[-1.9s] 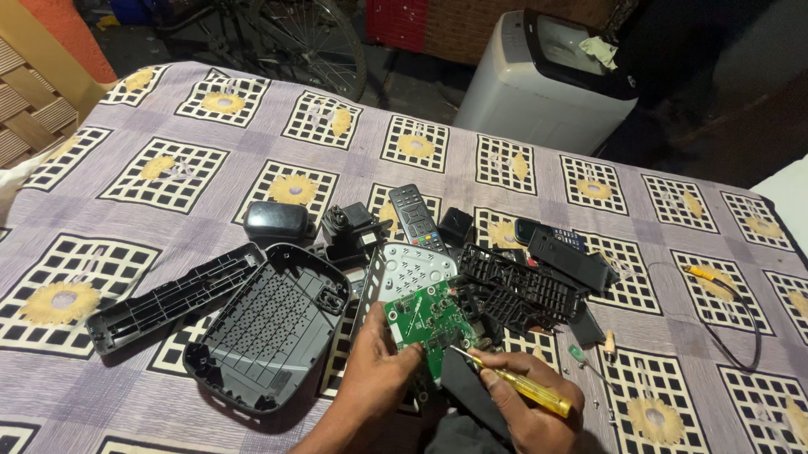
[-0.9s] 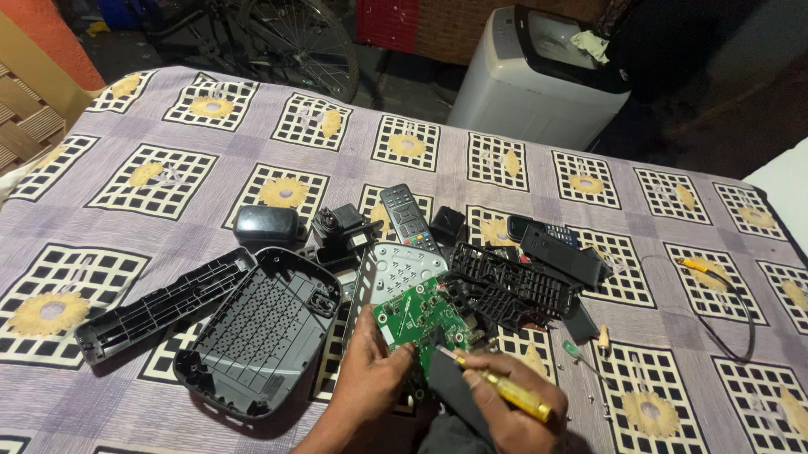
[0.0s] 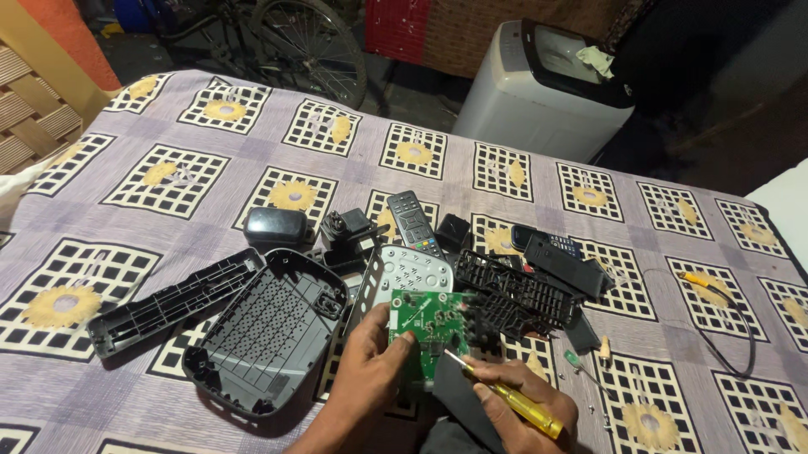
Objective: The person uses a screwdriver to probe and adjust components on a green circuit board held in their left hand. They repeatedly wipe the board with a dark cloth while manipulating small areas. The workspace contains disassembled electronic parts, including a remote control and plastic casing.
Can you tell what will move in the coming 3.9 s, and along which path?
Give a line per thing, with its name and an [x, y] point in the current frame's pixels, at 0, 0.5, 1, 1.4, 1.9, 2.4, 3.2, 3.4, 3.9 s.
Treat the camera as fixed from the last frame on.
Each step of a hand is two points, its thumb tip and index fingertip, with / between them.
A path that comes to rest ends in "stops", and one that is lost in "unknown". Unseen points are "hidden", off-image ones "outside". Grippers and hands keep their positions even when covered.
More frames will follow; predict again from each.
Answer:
green circuit board: [428, 332] [429, 332] [434, 338] [436, 338] [428, 333] [416, 320] [421, 315] [417, 315] [412, 323]
yellow-handled screwdriver: [509, 395] [510, 394] [515, 393] [516, 399] [533, 392] [554, 398] [536, 395] [507, 404] [524, 404]
dark cloth: [462, 406] [464, 411] [462, 414] [459, 417] [464, 407] [455, 392] [454, 391] [446, 391] [478, 379]
left hand: [411, 335]/[418, 310] [410, 333]/[415, 308] [413, 339]/[417, 312] [412, 338]/[411, 307] [410, 348]/[407, 304] [396, 340]/[396, 294] [394, 337]/[392, 280] [394, 332]/[390, 285] [399, 343]/[396, 305]
right hand: [484, 388]/[478, 372] [481, 387]/[480, 373] [487, 385]/[485, 372] [487, 396]/[480, 383] [505, 387]/[498, 374] [528, 386]/[525, 376] [509, 381]/[503, 376] [486, 389]/[475, 376] [507, 407]/[500, 386]

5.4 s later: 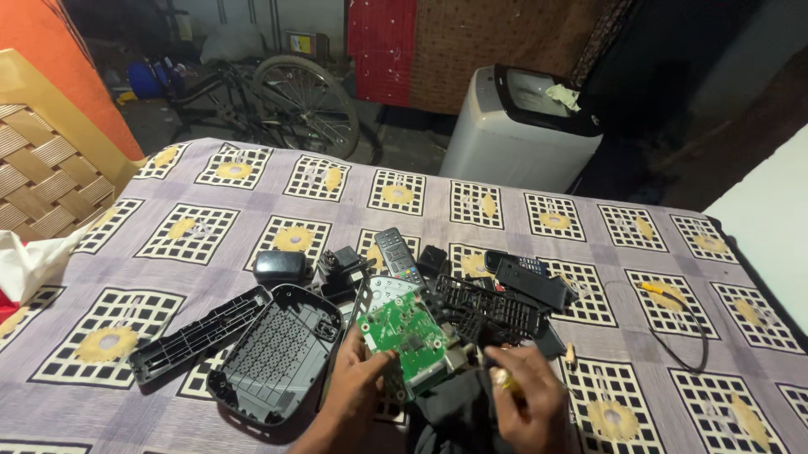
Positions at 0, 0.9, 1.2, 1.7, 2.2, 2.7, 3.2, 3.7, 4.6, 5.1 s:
green circuit board: [407, 338] [407, 345] [422, 399] [432, 440] [446, 380] [434, 408] [428, 425] [424, 431] [428, 440] [422, 360]
yellow-handled screwdriver: [504, 378] [509, 371] [544, 363] [482, 392] [524, 362] [516, 363] [496, 403] [487, 404] [474, 402] [513, 388]
dark cloth: [454, 410] [453, 409] [501, 405] [481, 435] [500, 405] [497, 410] [493, 443] [474, 442] [478, 446] [463, 426]
left hand: [391, 353]/[383, 313] [390, 354]/[392, 323] [399, 388]/[420, 371] [410, 433]/[433, 425] [418, 380]/[423, 346] [411, 385]/[425, 353] [415, 397]/[429, 365] [414, 406]/[429, 381] [424, 419]/[442, 394] [402, 365]/[388, 326]
right hand: [501, 378]/[493, 349] [500, 376]/[492, 350] [516, 369]/[508, 354] [459, 415]/[451, 396] [493, 366]/[499, 351] [503, 369]/[490, 369] [476, 421]/[505, 423] [463, 419]/[451, 404] [468, 405]/[446, 381] [493, 404]/[487, 381]

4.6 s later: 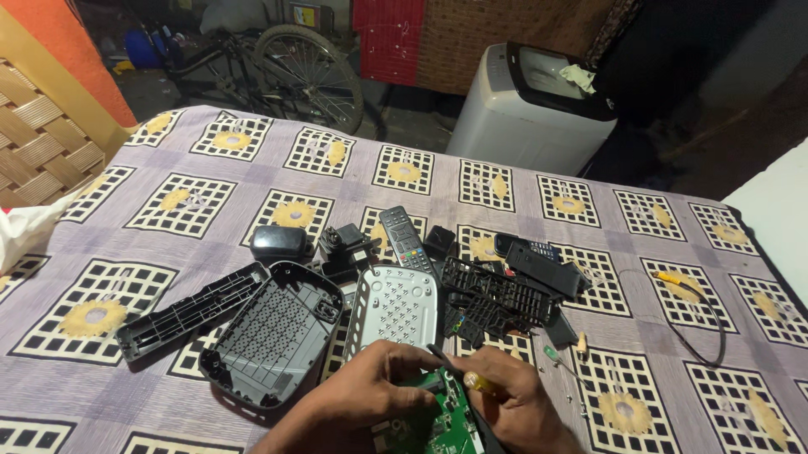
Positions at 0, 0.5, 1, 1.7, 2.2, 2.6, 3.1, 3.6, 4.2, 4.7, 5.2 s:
green circuit board: [432, 419] [427, 338] [453, 353] [406, 323] [409, 328] [408, 325] [405, 323] [414, 333] [413, 330] [405, 323] [405, 326]
yellow-handled screwdriver: [478, 382] [518, 369] [537, 335] [496, 368] [470, 373] [500, 382] [479, 391] [520, 379] [490, 389] [541, 368] [527, 399]
dark cloth: [482, 426] [466, 406] [517, 405] [456, 402] [446, 406] [455, 407] [443, 408] [459, 392] [451, 394] [460, 394] [460, 394]
left hand: [429, 398]/[447, 373] [406, 343]/[392, 304] [422, 346]/[437, 348] [406, 334]/[409, 316] [409, 338]/[409, 326] [403, 336]/[402, 323] [401, 328]/[394, 316] [402, 327]/[413, 320] [403, 329]/[408, 319] [403, 325]/[404, 311] [404, 328]/[401, 314]
right hand: [472, 385]/[451, 361] [497, 385]/[491, 362] [511, 344]/[502, 335] [480, 367]/[474, 344] [473, 377]/[456, 349] [494, 394]/[474, 382] [482, 395]/[464, 388] [496, 372]/[491, 353] [489, 381]/[480, 366] [521, 361]/[508, 346] [503, 406]/[488, 379]

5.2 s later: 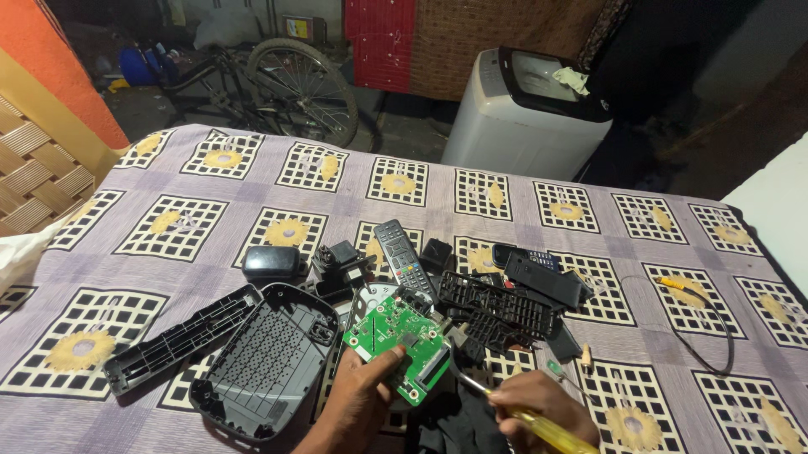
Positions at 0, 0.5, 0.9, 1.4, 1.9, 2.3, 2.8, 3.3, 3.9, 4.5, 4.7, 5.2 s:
green circuit board: [400, 344] [402, 343] [401, 346] [403, 346] [400, 343] [400, 342] [401, 343] [400, 341] [399, 341] [429, 374] stops
yellow-handled screwdriver: [530, 419] [520, 402] [519, 411] [517, 390] [510, 400] [494, 418] [509, 412] [504, 411] [535, 411] [512, 399] stops
left hand: [400, 348]/[396, 331] [397, 350]/[396, 333] [397, 345]/[387, 334] [401, 352]/[394, 330] [398, 353]/[393, 333] [400, 351]/[392, 334] [401, 350]/[395, 340] [399, 345]/[397, 330] [390, 341]/[402, 337] [418, 347]/[448, 369] [409, 341]/[451, 373] [404, 339]/[448, 376]
right hand: [505, 427]/[488, 397] [481, 398]/[484, 374] [479, 401]/[484, 382] [489, 380]/[483, 370] [486, 390]/[476, 381] [461, 410]/[457, 404] [483, 404]/[475, 388] [477, 404]/[477, 391] [519, 401]/[498, 391] [476, 404]/[483, 380] stops

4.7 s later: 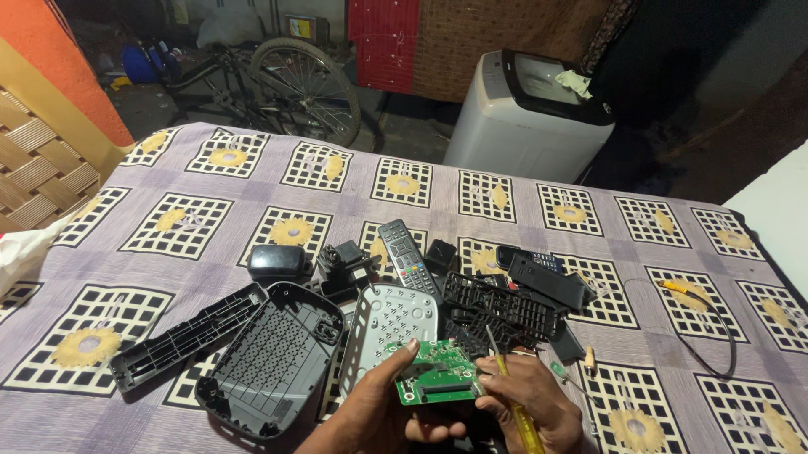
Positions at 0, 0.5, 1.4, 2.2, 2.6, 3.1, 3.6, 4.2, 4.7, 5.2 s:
green circuit board: [436, 373] [437, 370] [448, 379] [439, 354] [439, 355] [458, 368] [462, 389] [476, 405] [463, 415] [454, 409]
yellow-handled screwdriver: [514, 397] [514, 395] [522, 388] [528, 371] [531, 376] [540, 397] [541, 403] [567, 441] [494, 441] [491, 429]
left hand: [414, 340]/[454, 372] [408, 337]/[451, 375] [405, 336]/[446, 374] [456, 401]/[452, 366] [446, 387]/[449, 358] [408, 346]/[449, 395] [448, 432]/[443, 375] [444, 413]/[468, 397] [457, 414]/[465, 408] [449, 414]/[460, 404]
right hand: [479, 402]/[487, 378] [482, 401]/[488, 376] [491, 404]/[503, 383] [495, 374]/[503, 345] [496, 380]/[504, 349] [512, 391]/[519, 381] [515, 419]/[520, 394] [549, 445]/[544, 416] outside/[518, 451] [497, 440]/[506, 429]

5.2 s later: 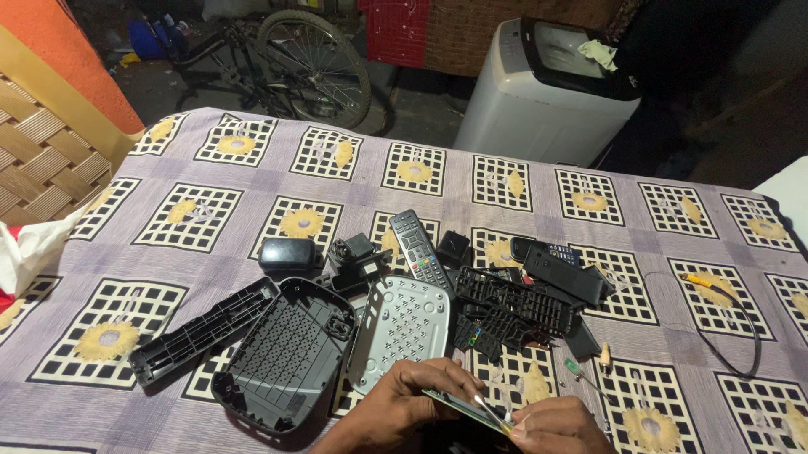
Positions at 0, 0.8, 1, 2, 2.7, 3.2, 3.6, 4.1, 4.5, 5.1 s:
green circuit board: [465, 409] [470, 409] [473, 414] [473, 420] [472, 419] [485, 423] stops
yellow-handled screwdriver: [502, 425] [515, 430] [512, 441] [517, 450] [519, 450] outside stops
left hand: [459, 413]/[471, 404] [461, 415]/[472, 408] [465, 414]/[478, 415] [468, 422]/[481, 424] [461, 425]/[479, 422] stops
right hand: [508, 436]/[518, 427] [518, 439]/[529, 425] [515, 451]/[518, 438] outside/[511, 446] outside/[511, 443] outside/[540, 453] outside/[534, 453] outside/[527, 450] outside/[536, 449] outside/[526, 449]

